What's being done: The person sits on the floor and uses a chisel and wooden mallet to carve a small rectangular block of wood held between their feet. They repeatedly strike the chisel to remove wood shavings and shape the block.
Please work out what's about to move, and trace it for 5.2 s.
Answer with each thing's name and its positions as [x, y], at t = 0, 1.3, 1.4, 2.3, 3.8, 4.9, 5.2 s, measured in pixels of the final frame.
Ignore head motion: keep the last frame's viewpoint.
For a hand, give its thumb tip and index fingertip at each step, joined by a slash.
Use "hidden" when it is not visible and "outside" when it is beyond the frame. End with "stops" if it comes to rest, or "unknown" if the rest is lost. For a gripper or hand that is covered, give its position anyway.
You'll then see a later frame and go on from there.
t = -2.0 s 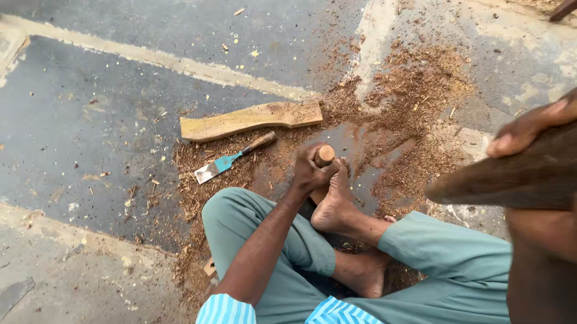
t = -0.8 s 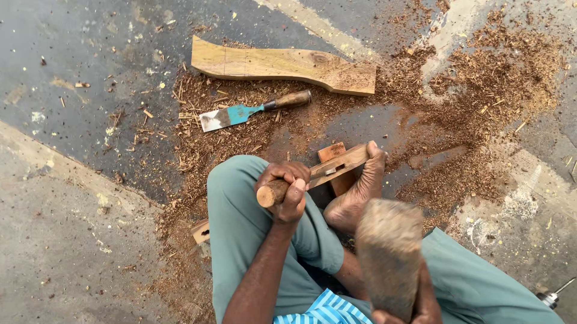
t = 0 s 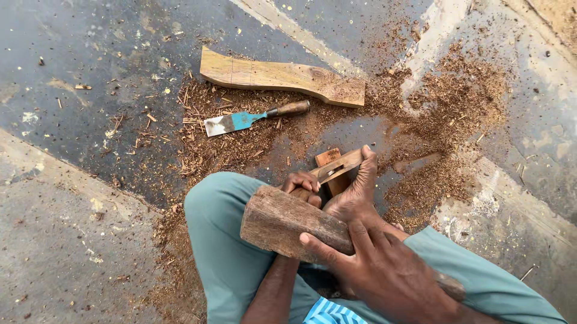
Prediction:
wooden mallet: [311, 230] [498, 206] [551, 232] [430, 236] [451, 238] [451, 198] [497, 214]
chisel with round wooden handle: [305, 193] [405, 164] [351, 187] [373, 142] [408, 148] [396, 155] [427, 134]
left hand: [320, 193]/[308, 187] [404, 168]/[398, 157] [378, 183]/[368, 171] [390, 156]/[384, 149] [405, 160]/[396, 154] [395, 180]/[399, 158] [428, 154]/[415, 151]
right hand: [344, 277]/[315, 242] [468, 264]/[542, 223] [507, 265]/[553, 236] [420, 261]/[451, 238] [444, 256]/[468, 232] [442, 228]/[491, 176] [477, 241]/[500, 215]

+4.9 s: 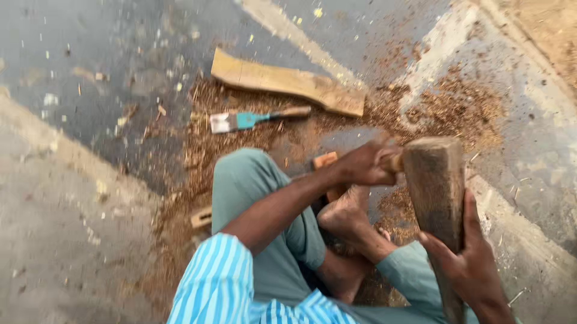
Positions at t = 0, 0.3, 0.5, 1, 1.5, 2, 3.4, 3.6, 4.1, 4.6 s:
wooden mallet: [438, 207] [484, 228] [491, 251] [488, 251] [516, 306] hidden [418, 252] [414, 255] [518, 205] [366, 170]
chisel with round wooden handle: [389, 163] [421, 147] [412, 154] [392, 149] [384, 173] [388, 163] [361, 147] [318, 167] [312, 160] [311, 166]
left hand: [387, 187]/[392, 166] [421, 166]/[410, 162] [407, 174]/[398, 173] [402, 171]/[395, 164] [390, 191]/[389, 179] [399, 181]/[399, 162] [376, 168]/[377, 155] [342, 180]/[332, 176] [331, 174]/[327, 166] [342, 180]/[340, 158]
right hand: [428, 235]/[477, 188] [463, 252]/[487, 229] [469, 273]/[484, 254] [464, 279]/[485, 258] [514, 291]/[568, 250] [300, 204]/[298, 150] [410, 263]/[416, 254] [409, 263]/[416, 253] [470, 243]/[522, 197] [385, 229]/[392, 156]

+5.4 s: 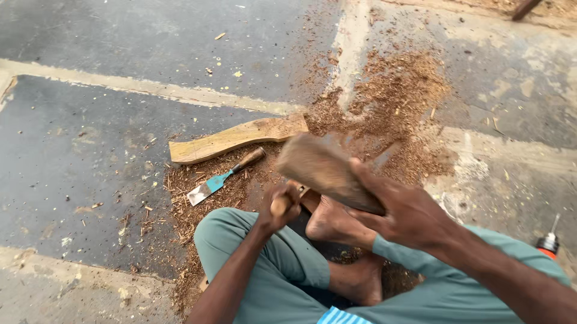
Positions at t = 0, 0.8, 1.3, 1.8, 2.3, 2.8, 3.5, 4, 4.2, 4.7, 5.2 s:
wooden mallet: [329, 174] [421, 229] [414, 230] [288, 189] [299, 164] [397, 203] [409, 222] [415, 222] [440, 217] [471, 199] [449, 159]
chisel with round wooden handle: [285, 202] [279, 159] [294, 205] [297, 190] [300, 177] [303, 166] [354, 145] [326, 133] [312, 148] [348, 150] [349, 148]
left hand: [299, 209]/[293, 207] [306, 160]/[297, 161] [308, 205]/[302, 201] [286, 199]/[285, 190] [297, 177]/[293, 172] [319, 175]/[312, 172] [360, 158]/[351, 151] [349, 145]/[331, 128] [333, 153]/[326, 149] [363, 158]/[355, 152] [365, 156]/[358, 152]
right hand: [356, 216]/[356, 150] [416, 246]/[431, 221] [410, 249]/[436, 216] [327, 240]/[321, 170] [331, 224]/[320, 165] [394, 210]/[411, 186] [407, 229]/[406, 224] [416, 237]/[415, 232] [432, 244]/[424, 238] [448, 186]/[465, 141] [426, 188]/[438, 160]

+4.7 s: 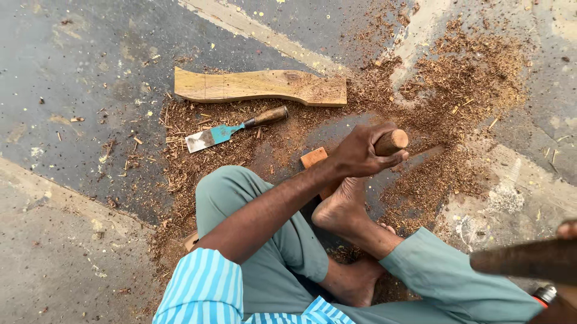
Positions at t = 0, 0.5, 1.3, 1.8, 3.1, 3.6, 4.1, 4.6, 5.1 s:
wooden mallet: [532, 261] [505, 192] [505, 152] [537, 253] [435, 208] [421, 219] [422, 222] [419, 219] [419, 219]
chisel with round wooden handle: [390, 143] [391, 140] [388, 152] [402, 130] [366, 161] [395, 140] [404, 140] [394, 149] [407, 135]
left hand: [405, 160]/[397, 147] [407, 156]/[400, 148] [396, 159]/[390, 153] [405, 150]/[402, 152] [385, 161]/[383, 156] [390, 151]/[384, 154] [389, 171]/[385, 172] [396, 157]/[393, 153] [415, 163]/[409, 159]
right hand: [511, 238]/[553, 189] [463, 214]/[488, 187] [450, 201]/[477, 172] [320, 204]/[330, 175] [421, 222]/[433, 203] [411, 228]/[412, 226] [414, 225]/[414, 223] [408, 221]/[407, 223] [411, 221]/[411, 222]

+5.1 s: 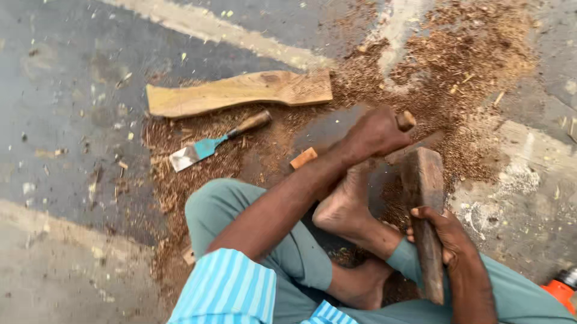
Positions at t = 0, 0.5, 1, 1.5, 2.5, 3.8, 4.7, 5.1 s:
wooden mallet: [426, 207] [422, 205] [422, 211] [417, 209] [445, 217] outside outside [396, 144]
chisel with round wooden handle: [403, 122] [366, 159] [378, 178] [419, 85] [324, 151] [330, 147] [331, 166] [326, 163]
left hand: [415, 151]/[408, 148] [378, 172]/[373, 165] [381, 188]/[372, 187] [415, 108]/[404, 106] [351, 158]/[343, 154] [342, 165]/[344, 146] [348, 184]/[346, 172] [339, 182]/[338, 166]
right hand: [418, 210]/[419, 211] [413, 215]/[412, 214] [412, 214]/[411, 217] [406, 213]/[408, 209] [424, 238]/[432, 224] [313, 210]/[339, 150] [506, 234]/outside [377, 204]/[389, 139]

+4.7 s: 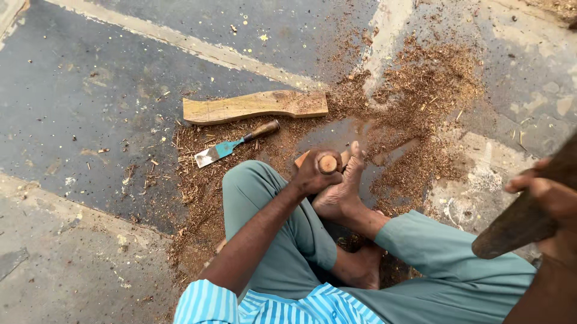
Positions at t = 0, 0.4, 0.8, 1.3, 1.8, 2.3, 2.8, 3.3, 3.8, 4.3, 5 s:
wooden mallet: [536, 205] [378, 142] [476, 123] [419, 208] [421, 224] [425, 224] [470, 198] [469, 117] [455, 150] [424, 197] [419, 214]
chisel with round wooden handle: [327, 164] [323, 164] [324, 162] [301, 182] [301, 144] [348, 134] [372, 146] [374, 128] [372, 126] [372, 142] [312, 201]
left hand: [342, 178]/[340, 169] [335, 179]/[333, 166] [333, 173]/[330, 170] [328, 199]/[329, 198] [306, 121]/[329, 148] [375, 140]/[357, 145] [385, 153]/[372, 152] [381, 136]/[374, 137] [377, 139]/[367, 144] [376, 142]/[379, 136] [336, 197]/[327, 195]
right hand: [458, 189]/[525, 147] [367, 192]/[372, 139] [392, 157]/[416, 128] [407, 226]/[420, 208] [403, 242]/[417, 224] [407, 247]/[420, 229] [439, 229]/[460, 203] [432, 164]/[458, 125] [435, 168]/[456, 141] [412, 205]/[425, 189] [410, 223]/[427, 215]

